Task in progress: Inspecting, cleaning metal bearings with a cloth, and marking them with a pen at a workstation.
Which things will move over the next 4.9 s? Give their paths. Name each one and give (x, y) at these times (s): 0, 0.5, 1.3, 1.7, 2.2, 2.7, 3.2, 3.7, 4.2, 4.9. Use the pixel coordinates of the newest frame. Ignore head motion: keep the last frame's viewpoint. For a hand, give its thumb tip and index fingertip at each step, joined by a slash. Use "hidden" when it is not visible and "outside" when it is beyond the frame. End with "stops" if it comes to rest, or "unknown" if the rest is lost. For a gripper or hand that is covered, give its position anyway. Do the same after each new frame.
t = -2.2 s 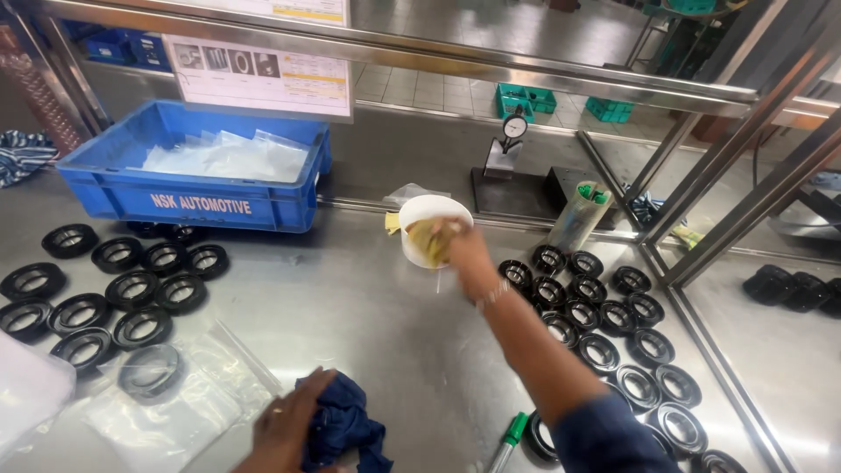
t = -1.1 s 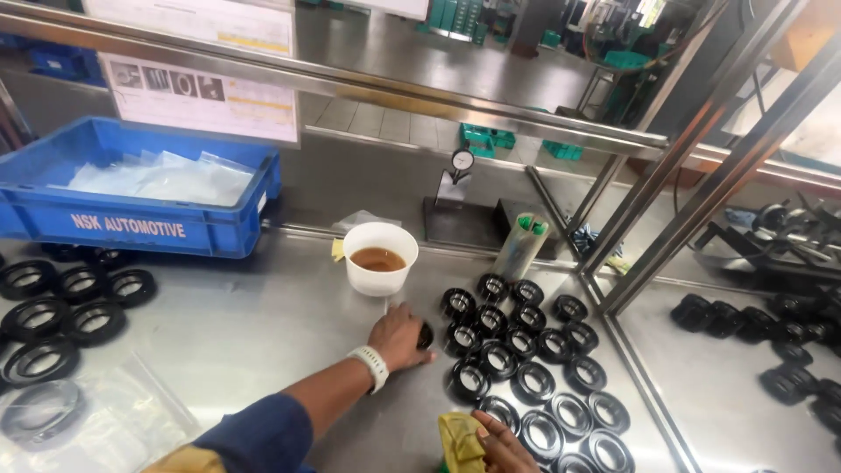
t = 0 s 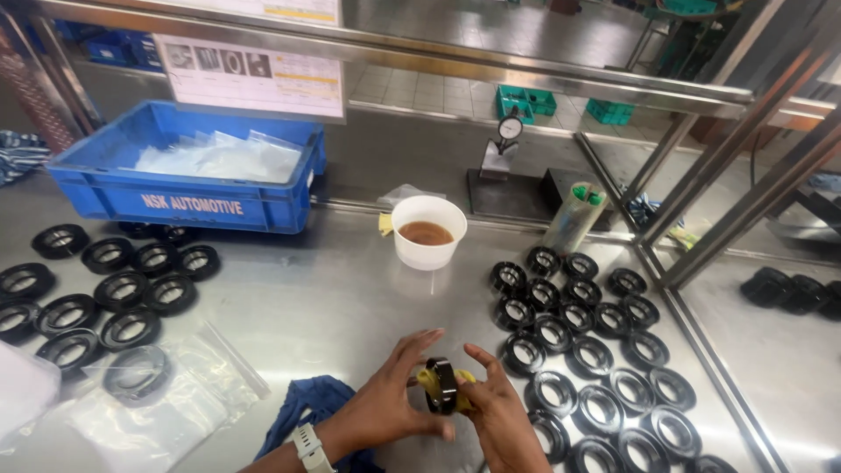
yellow cloth: (447, 388) (445, 379) (490, 382) (477, 384) (477, 387) (470, 381) (474, 358) (483, 377) (485, 376) (481, 353)
black metal bearing: (442, 385) (416, 366) (329, 326) stops
black metal bearing: (522, 351) (522, 351) (442, 362) (479, 376) (471, 387) (457, 378) (373, 306) stops
black metal bearing: (514, 311) (514, 311) (514, 311) (514, 311) (514, 311) (514, 311) (495, 322) (454, 349) (471, 368) (422, 338)
left hand: (454, 407)/(442, 340) (433, 358)/(428, 349) (441, 381)/(438, 338) (464, 397)/(472, 344) (476, 407)/(461, 377) (469, 369)/(462, 346) (426, 354)/(426, 304) (463, 377)/(463, 333) (496, 392)/(488, 345) (450, 353)/(439, 327)
right hand: (464, 376)/(467, 351) (455, 379)/(462, 341) (503, 377)/(513, 351) (483, 376)/(491, 347) (483, 379)/(484, 351) (473, 371)/(473, 344) (490, 346)/(483, 326) (492, 368)/(507, 345) (493, 371)/(498, 343) (497, 357)/(518, 325)

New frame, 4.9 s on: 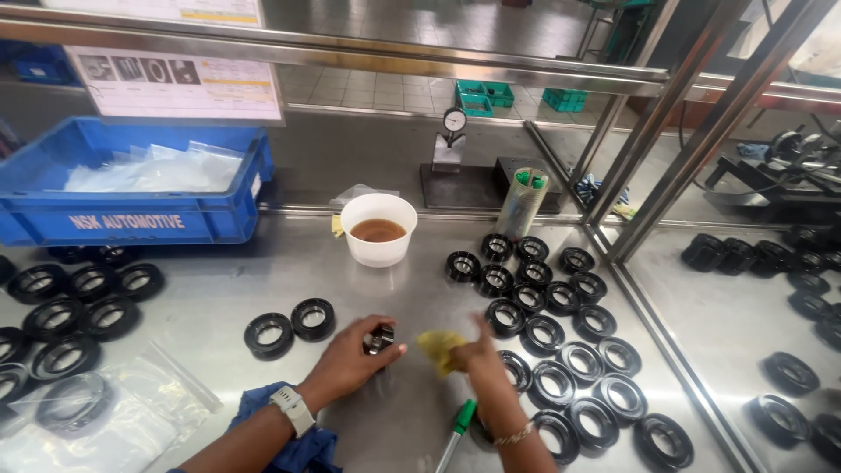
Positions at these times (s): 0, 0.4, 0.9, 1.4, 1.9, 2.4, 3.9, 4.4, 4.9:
yellow cloth: (440, 349) (444, 361) (456, 366) (449, 367) (446, 370) (436, 355) (443, 359) stops
black metal bearing: (378, 339) (350, 323) (335, 332) stops
black metal bearing: (505, 317) (455, 327) (411, 341) (454, 352) (440, 357) (418, 336) (343, 293) stops
black metal bearing: (463, 267) (463, 267) (463, 267) (463, 267) (463, 267) (463, 267) (438, 351) (431, 358) (413, 357)
left hand: (405, 351)/(395, 327) (403, 362)/(401, 315) (421, 361)/(404, 329) (451, 375)/(439, 338) (450, 387)/(440, 332) (431, 333)/(435, 333) (446, 371)/(448, 334) (440, 366)/(427, 336) (432, 344)/(430, 332)
right hand: (455, 351)/(475, 319) (463, 350)/(457, 331) (468, 361)/(469, 333) (451, 362)/(451, 338) (454, 360)/(452, 337) (443, 344)/(438, 323) (450, 362)/(450, 323) (445, 359)/(447, 327) (443, 355)/(441, 313)

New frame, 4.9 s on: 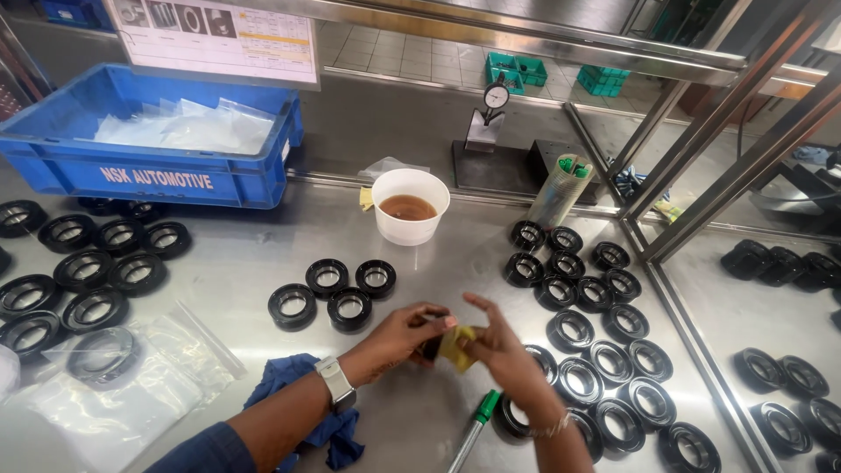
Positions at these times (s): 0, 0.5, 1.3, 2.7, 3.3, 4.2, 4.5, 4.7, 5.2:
yellow cloth: (459, 347) (481, 325) (457, 364) (526, 324) (466, 349) (498, 356) (490, 345) (491, 347) (507, 356)
blue cloth: (300, 401) (300, 401) (300, 401) (300, 401) (326, 414) (281, 420) stops
black metal bearing: (432, 340) (375, 304) (363, 298) stops
black metal bearing: (523, 268) (475, 292) (442, 354) (412, 315) (390, 324) stops
black metal bearing: (569, 330) (569, 330) (569, 330) (571, 327) (434, 313) (458, 316) (473, 341) (471, 341) (433, 290)
left hand: (453, 328)/(449, 313) (418, 335)/(423, 303) (453, 351)/(452, 334) (417, 344)/(423, 313) (318, 399)/(299, 400) (470, 345)/(464, 299) (484, 337)/(466, 320) (482, 381)/(484, 318) (452, 314)/(438, 273)
right hand: (462, 339)/(462, 295) (493, 307)/(482, 306) (458, 351)/(461, 325) (542, 319)/(534, 319) (484, 337)/(472, 316) (511, 354)/(530, 336) (497, 338)/(507, 311) (502, 341)/(508, 312) (527, 356)/(545, 339)

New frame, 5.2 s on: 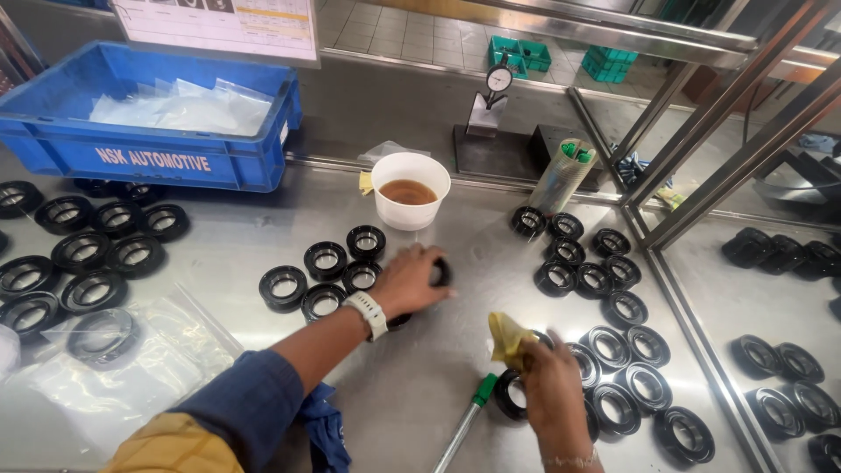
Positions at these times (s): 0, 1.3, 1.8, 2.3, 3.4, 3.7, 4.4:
yellow cloth: (509, 339) (515, 349) (533, 356) (534, 353) (510, 347) (505, 405) (531, 355)
black metal bearing: (436, 272) (404, 259) stops
black metal bearing: (537, 347) (501, 341) (450, 286) (437, 284) stops
black metal bearing: (581, 365) (581, 365) (581, 360) (490, 306) (485, 335) (433, 343) (404, 342)
black metal bearing: (515, 394) (515, 394) (515, 394) (515, 394) (515, 394) (528, 381) (538, 354)
left hand: (454, 296)/(441, 256) (514, 347)/(489, 341) (466, 312)/(451, 272) (498, 332)/(497, 297) (495, 337)/(480, 344) (428, 379)/(436, 332) (532, 390)/(554, 345)
right hand: (528, 339)/(547, 323) (528, 344)/(526, 315) (556, 354)/(563, 341) (551, 347)/(547, 327) (512, 347)/(518, 311) (531, 388)/(515, 382) (546, 361)/(552, 335)

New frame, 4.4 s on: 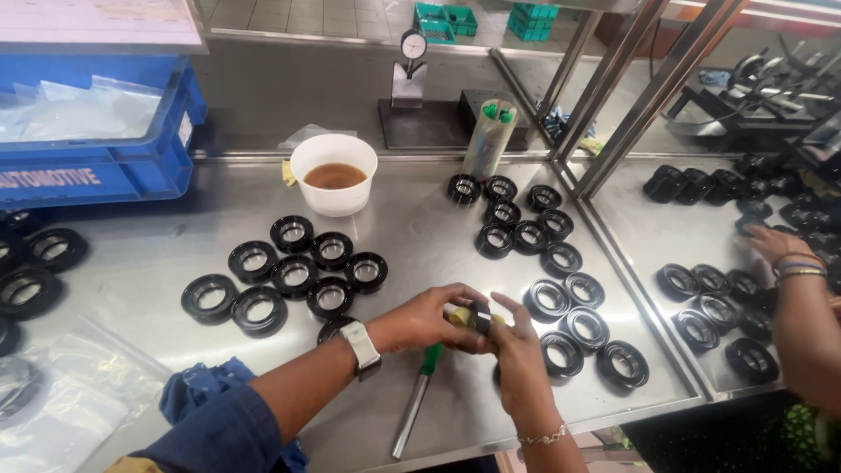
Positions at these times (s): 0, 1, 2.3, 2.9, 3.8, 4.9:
yellow cloth: (476, 321) (470, 331) (484, 326) (514, 324) (506, 329) (504, 319)
black metal bearing: (478, 319) (433, 301) (357, 318) stops
black metal bearing: hidden hidden (477, 317) (413, 281) (401, 283) (401, 283)
black metal bearing: (548, 300) (548, 300) (548, 300) (545, 301) (489, 308) (468, 302)
left hand: (476, 355)/(493, 308) (455, 312)/(443, 293) (492, 340)/(488, 305) (444, 313)/(421, 266) (489, 335)/(499, 292) (498, 306)/(489, 289)
right hand: (489, 324)/(494, 299) (483, 329)/(495, 302) (503, 322)/(507, 299) (537, 314)/(532, 300) (505, 322)/(515, 296) (507, 314)/(516, 277)

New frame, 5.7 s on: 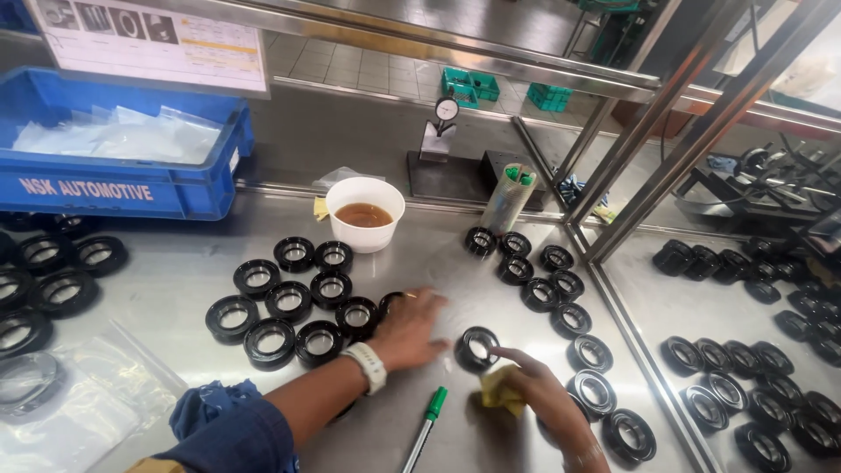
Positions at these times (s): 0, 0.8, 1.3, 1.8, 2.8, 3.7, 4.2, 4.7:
yellow cloth: (502, 389) (518, 369) (520, 373) (525, 380) (535, 395) (556, 402) (531, 413) (507, 377)
black metal bearing: (477, 348) (509, 362) (502, 367) (405, 270) (400, 279) stops
black metal bearing: (585, 412) (585, 412) hidden hidden (523, 385) (461, 324) (440, 304) (440, 304)
black metal bearing: (591, 392) (591, 392) (591, 392) (591, 392) (591, 392) (598, 393) (493, 377) (500, 372)
left hand: (444, 345)/(440, 303) (515, 378)/(507, 339) (523, 371)/(520, 347) (438, 305)/(430, 278) (531, 417)/(532, 359) (473, 347)/(470, 312) (496, 402)/(501, 364) (503, 387)/(494, 350)
right hand: (505, 376)/(491, 355) (531, 363)/(536, 339) (532, 364)/(534, 338) unknown

